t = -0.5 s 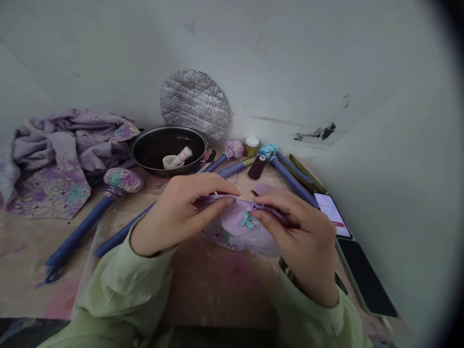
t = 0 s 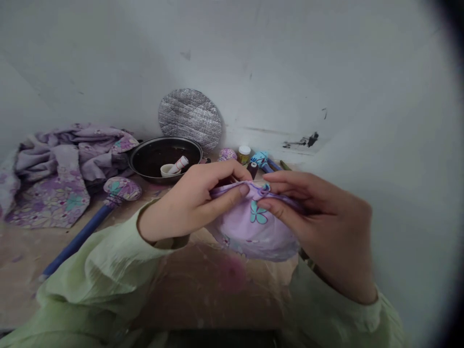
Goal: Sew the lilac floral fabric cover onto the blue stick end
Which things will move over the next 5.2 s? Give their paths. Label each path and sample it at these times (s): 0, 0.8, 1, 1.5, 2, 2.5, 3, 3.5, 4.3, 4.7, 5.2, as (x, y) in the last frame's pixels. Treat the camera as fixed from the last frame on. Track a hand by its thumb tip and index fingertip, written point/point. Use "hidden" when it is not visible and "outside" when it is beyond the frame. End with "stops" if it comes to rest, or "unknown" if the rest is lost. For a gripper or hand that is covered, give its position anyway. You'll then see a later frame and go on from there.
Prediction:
round lilac floral fabric piece: (254, 222) (259, 243) (257, 251) (246, 236) (238, 237) (241, 236) (243, 228) (250, 237) (250, 238) (255, 240) (255, 237)
left hand: (248, 189)/(251, 191) (255, 212)/(259, 203) (253, 209)/(255, 203) (239, 205)/(245, 200) (235, 220)/(237, 221) (242, 217)/(249, 222) (242, 201)/(249, 204) (244, 204)/(262, 210) (244, 204)/(266, 211) (251, 219)/(259, 203) (237, 183)/(233, 176)
right hand: (259, 199)/(261, 182) (257, 205)/(254, 197) (257, 206)/(255, 197) (250, 204)/(250, 204) (249, 223)/(243, 234) (249, 221)/(251, 208) (250, 218)/(250, 203) (249, 213)/(251, 196) (247, 209)/(250, 201) (249, 206)/(248, 209) (247, 203)/(263, 215)

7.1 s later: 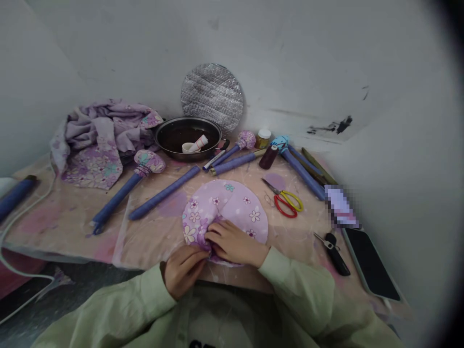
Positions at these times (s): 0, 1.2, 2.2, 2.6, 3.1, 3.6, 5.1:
round lilac floral fabric piece: (225, 217) (223, 215) (242, 205) (291, 206) (272, 196) (253, 185) (245, 169)
left hand: (203, 257)/(211, 255) (196, 249)/(204, 252) (239, 200)/(238, 196) (290, 175)/(289, 178) (284, 181)/(274, 182) (263, 169)/(268, 170) (231, 159)/(224, 157)
right hand: (212, 248)/(205, 240) (210, 247)/(196, 238) (240, 204)/(238, 204) (311, 179)/(308, 183) (285, 175)/(283, 172) (270, 177)/(265, 161) (297, 173)/(296, 176)

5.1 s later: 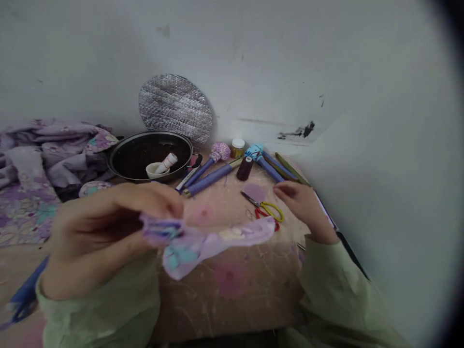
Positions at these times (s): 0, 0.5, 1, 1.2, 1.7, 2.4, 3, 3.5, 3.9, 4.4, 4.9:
round lilac floral fabric piece: (203, 244) (199, 244) (196, 244) (195, 237) (203, 226) (214, 218) (217, 222) (224, 225) (232, 222) (233, 219) (232, 223)
sewing needle with dark thread: hidden hidden hidden (264, 181) (230, 211) (229, 209) (230, 215) (234, 220) (238, 224) (241, 228) hidden
right hand: (274, 188)/(273, 191) (248, 207)/(250, 202) (243, 198)/(245, 192) (261, 178)/(262, 175) (233, 215)/(229, 212) (230, 212)/(228, 204) (228, 219)/(225, 217) (234, 222)/(229, 226) (237, 223)/(237, 231) (240, 223)/(239, 227) (243, 219)/(251, 212)

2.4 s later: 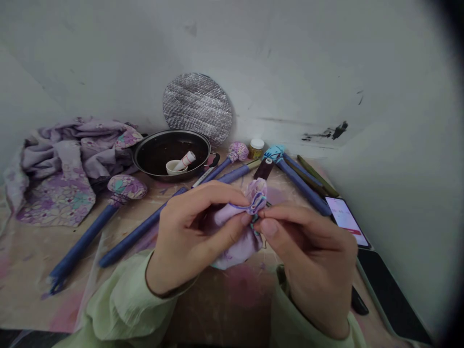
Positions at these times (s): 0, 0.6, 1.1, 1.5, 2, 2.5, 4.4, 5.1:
round lilac floral fabric piece: (239, 227) (243, 232) (251, 237) (261, 235) (260, 230) (260, 236) (235, 237) (239, 235)
sewing needle with dark thread: (257, 218) (257, 225) (262, 232) (268, 237) (269, 242) hidden (269, 222) (270, 219)
left hand: (246, 215)/(254, 209) (249, 215)/(254, 216) (253, 222)/(263, 228) (256, 230)/(263, 237) (258, 239)/(269, 242) (261, 239)/(269, 239) (249, 216)/(257, 215) (244, 209)/(257, 217)
right hand: (256, 221)/(259, 214) (254, 229)/(254, 228) (260, 232)/(259, 239) (265, 234)/(268, 247) (268, 234)/(268, 240) (272, 231)/(284, 224) (273, 228)/(272, 227) (276, 228)/(274, 240)

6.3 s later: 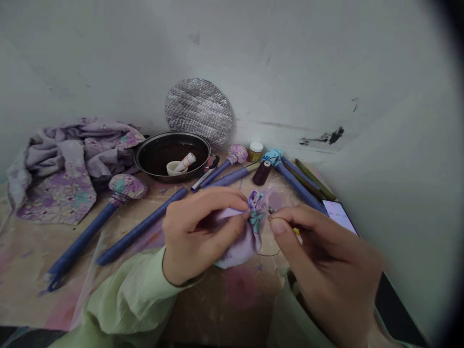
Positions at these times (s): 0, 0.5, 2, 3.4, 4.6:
round lilac floral fabric piece: (241, 230) (242, 233) (252, 237) (260, 239) (256, 239)
sewing needle with dark thread: (268, 216) (262, 216) (269, 227) (272, 235) (267, 235)
left hand: (243, 210)/(253, 211) (247, 207)/(252, 207) (255, 223)/(260, 235) (261, 238)/(263, 243) (260, 231)/(260, 234)
right hand: (276, 220)/(272, 231) (268, 220)/(264, 231) (275, 228)/(272, 241) (275, 235)/(270, 241) (270, 233)/(268, 246)

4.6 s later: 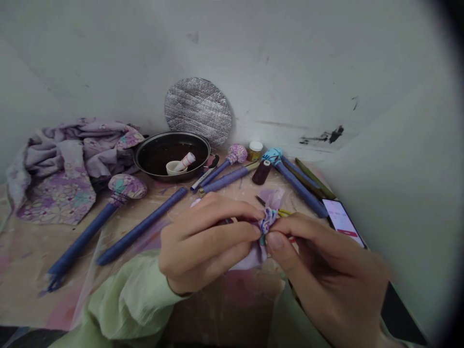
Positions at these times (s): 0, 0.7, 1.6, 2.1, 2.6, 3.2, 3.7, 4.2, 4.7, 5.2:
round lilac floral fabric piece: (255, 240) (259, 212) (259, 213) (257, 213) (245, 219) (244, 251) (241, 254) (239, 257) stops
left hand: (258, 232)/(259, 235) (255, 259)/(260, 250) (244, 230)/(251, 238) (243, 226)/(250, 233) (236, 217)/(246, 223) (253, 226)/(250, 234) (261, 232)/(263, 215) (259, 237)/(259, 233) (251, 225)/(261, 227) (273, 251)/(274, 239)
right hand: (269, 234)/(267, 247) (258, 234)/(251, 235) (261, 239)/(259, 250) (261, 243)/(263, 258) (264, 248)/(265, 261) (269, 238)/(267, 243) (267, 236)/(261, 237) (264, 239)/(256, 243) stops

